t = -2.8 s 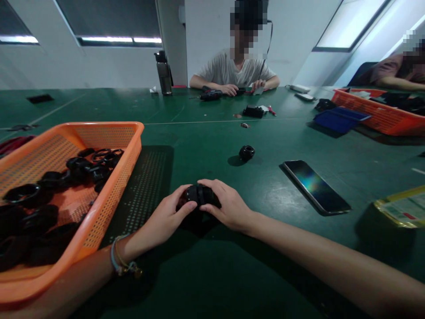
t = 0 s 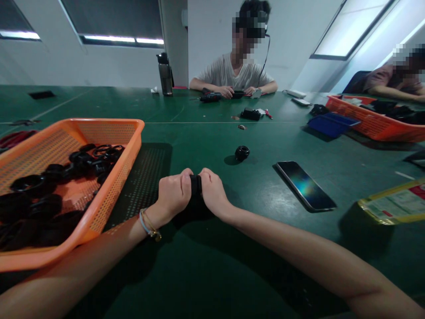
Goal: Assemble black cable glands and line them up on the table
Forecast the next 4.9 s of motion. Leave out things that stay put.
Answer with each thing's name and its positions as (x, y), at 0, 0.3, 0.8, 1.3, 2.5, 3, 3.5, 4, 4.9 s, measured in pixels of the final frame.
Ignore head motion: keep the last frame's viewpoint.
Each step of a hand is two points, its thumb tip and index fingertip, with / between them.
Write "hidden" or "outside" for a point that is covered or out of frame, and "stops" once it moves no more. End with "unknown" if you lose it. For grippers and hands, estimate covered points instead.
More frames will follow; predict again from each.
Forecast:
left hand: (188, 174)/(192, 180) (187, 170)/(196, 181) (189, 174)/(196, 181) (197, 180)/(194, 180) (196, 177)/(193, 181) (193, 170)/(199, 183) (189, 170)/(198, 185) (191, 173)/(196, 181) (184, 168)/(193, 179)
right hand: (204, 173)/(203, 183) (204, 171)/(201, 178) (207, 175)/(204, 182) (207, 173)/(206, 183) (207, 173)/(206, 183) (207, 170)/(203, 177) (207, 173)/(202, 180) (208, 176)/(204, 182) (201, 166)/(201, 168)

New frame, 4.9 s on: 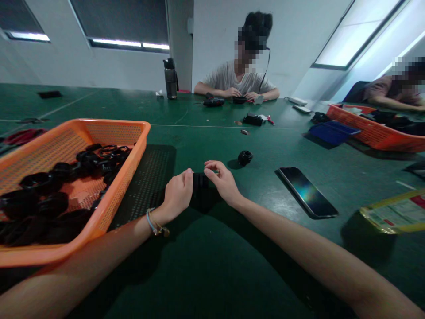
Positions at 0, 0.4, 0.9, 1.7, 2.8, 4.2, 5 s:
right hand: (205, 169)/(205, 171) (207, 172)/(218, 179) (206, 170)/(212, 180) (195, 189)/(196, 174) (195, 188)/(195, 176) (196, 189)/(198, 175) (201, 176)/(199, 181)

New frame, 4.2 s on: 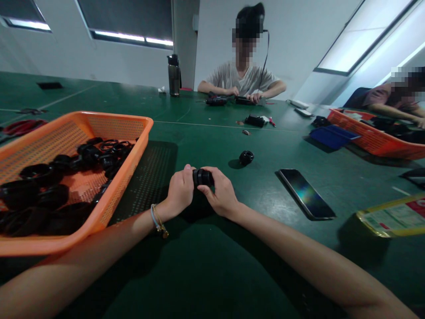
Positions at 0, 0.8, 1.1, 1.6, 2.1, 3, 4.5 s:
black cable gland: (202, 178) (205, 177) (205, 175) (203, 168) (262, 150) (257, 158) (263, 154)
left hand: (189, 164)/(197, 181) (197, 168)/(196, 175) (195, 166)/(197, 172) (200, 166)/(198, 161) (200, 174)/(203, 164) (205, 179)/(209, 171) (169, 148)/(169, 151)
right hand: (197, 186)/(199, 173) (202, 174)/(200, 179) unknown

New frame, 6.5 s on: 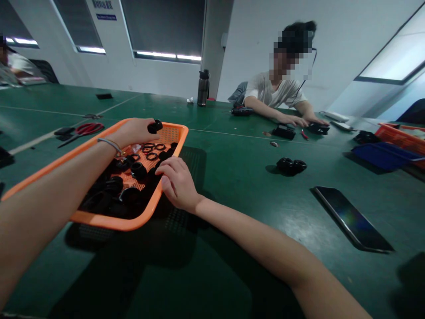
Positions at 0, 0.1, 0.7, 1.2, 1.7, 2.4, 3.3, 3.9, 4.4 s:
black gland cap nut: (153, 128) (157, 119) (231, 191) (230, 196) (234, 198) (229, 191) (222, 182) (227, 183) (229, 186)
black threaded gland body: (158, 125) (165, 116) (232, 200) (237, 196) (246, 199) (244, 187) (245, 186) (240, 186) (239, 188)
left hand: (160, 133)/(157, 132) (165, 124)/(160, 121) (235, 200)/(227, 194) (230, 199)/(224, 192) (242, 204)/(238, 182) (236, 195)/(232, 175) (227, 187)/(227, 175) (230, 190)/(230, 178) (232, 193)/(233, 182)
right hand: (160, 176)/(154, 179) (163, 180)/(159, 172) (219, 196)/(216, 190) (243, 196)/(238, 186) (234, 209)/(235, 191) (242, 193)/(243, 185) (241, 188)/(241, 180) (247, 191)/(245, 184) (243, 196)/(240, 184)

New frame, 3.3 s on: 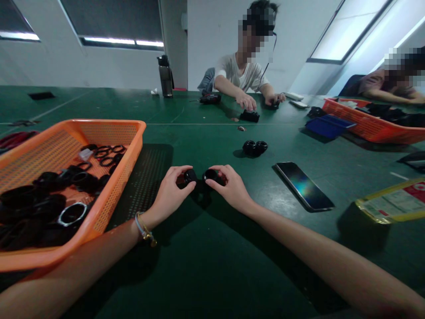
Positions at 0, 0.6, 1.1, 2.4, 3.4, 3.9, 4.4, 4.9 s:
black gland cap nut: (188, 178) (191, 178) (194, 181) (192, 189) stops
black threaded gland body: (212, 177) (206, 178) (205, 180) (203, 188) stops
left hand: (193, 182)/(193, 170) (195, 185)/(195, 173) (197, 188)/(198, 176) (196, 196)/(198, 182) (195, 198)/(201, 183) stops
right hand: (208, 180)/(208, 172) (213, 183)/(211, 176) (209, 188)/(205, 176) (205, 197)/(199, 179) (207, 199)/(199, 183) stops

